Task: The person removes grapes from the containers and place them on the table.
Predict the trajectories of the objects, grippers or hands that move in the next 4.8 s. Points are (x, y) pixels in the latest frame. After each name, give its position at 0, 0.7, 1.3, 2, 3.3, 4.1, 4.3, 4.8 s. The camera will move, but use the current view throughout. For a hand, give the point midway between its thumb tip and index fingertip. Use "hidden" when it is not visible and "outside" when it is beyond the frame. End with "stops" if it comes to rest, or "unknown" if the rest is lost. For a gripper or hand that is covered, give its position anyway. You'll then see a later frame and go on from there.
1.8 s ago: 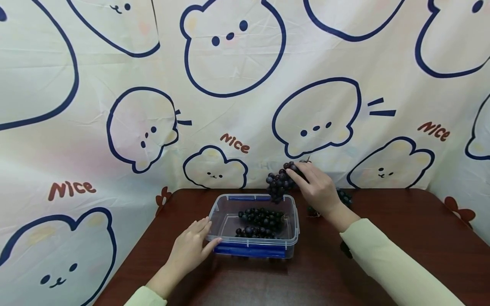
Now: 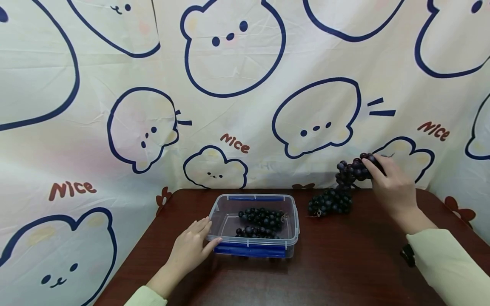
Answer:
long tapered bunch of dark purple grapes: (358, 169) (380, 175) (385, 181) (383, 189) (392, 202) (394, 205) stops
right hand: (364, 162) (389, 169) (395, 176) (391, 185) (397, 200) (401, 206) stops

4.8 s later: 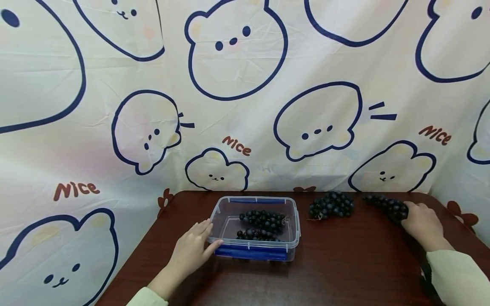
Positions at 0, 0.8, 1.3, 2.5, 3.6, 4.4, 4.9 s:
right hand: (401, 213) (401, 214) (400, 212) (368, 195) (323, 198) (289, 206) (269, 212)

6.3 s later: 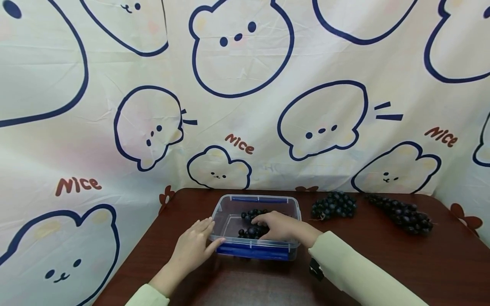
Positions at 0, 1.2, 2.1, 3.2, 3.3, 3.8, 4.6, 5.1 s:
large bunch of dark purple grapes: (259, 234) (259, 234) (259, 234) (255, 229) (255, 228) (256, 225) (258, 220) (259, 219)
right hand: (250, 233) (250, 234) (247, 236) (245, 227) (245, 226) (245, 221) (246, 210) (247, 208)

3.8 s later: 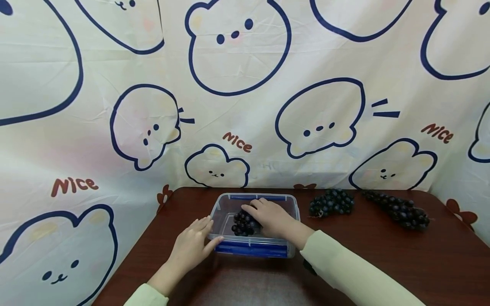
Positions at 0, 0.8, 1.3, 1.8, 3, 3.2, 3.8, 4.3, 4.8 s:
large bunch of dark purple grapes: (255, 223) (257, 219) (258, 217) (259, 215) (269, 206) (273, 204) (286, 194) (302, 191) (319, 195)
right hand: (244, 219) (245, 208) (245, 206) (246, 203) (257, 194) (261, 192) (276, 183) (296, 180) (315, 183)

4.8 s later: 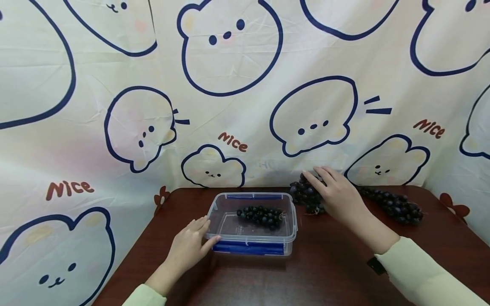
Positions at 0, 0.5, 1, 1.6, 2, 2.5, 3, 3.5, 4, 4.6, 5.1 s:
large bunch of dark purple grapes: (313, 192) (328, 198) (332, 206) (335, 218) (336, 227) (341, 235) (343, 237) (344, 238) stops
right hand: (309, 181) (322, 190) (327, 198) (323, 212) (323, 220) (326, 226) (329, 231) (331, 234) (330, 235) (331, 232) (331, 230)

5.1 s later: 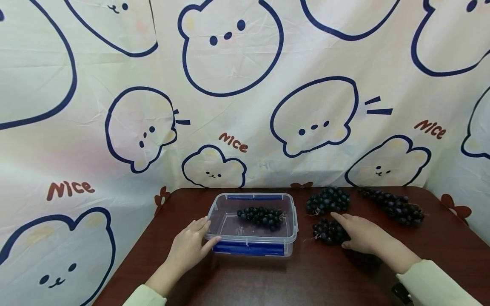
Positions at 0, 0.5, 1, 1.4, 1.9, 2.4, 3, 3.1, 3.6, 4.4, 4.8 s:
right hand: (332, 231) (324, 221) (312, 204) (298, 202) (279, 201) (264, 203) (254, 210) (253, 211) (252, 213) stops

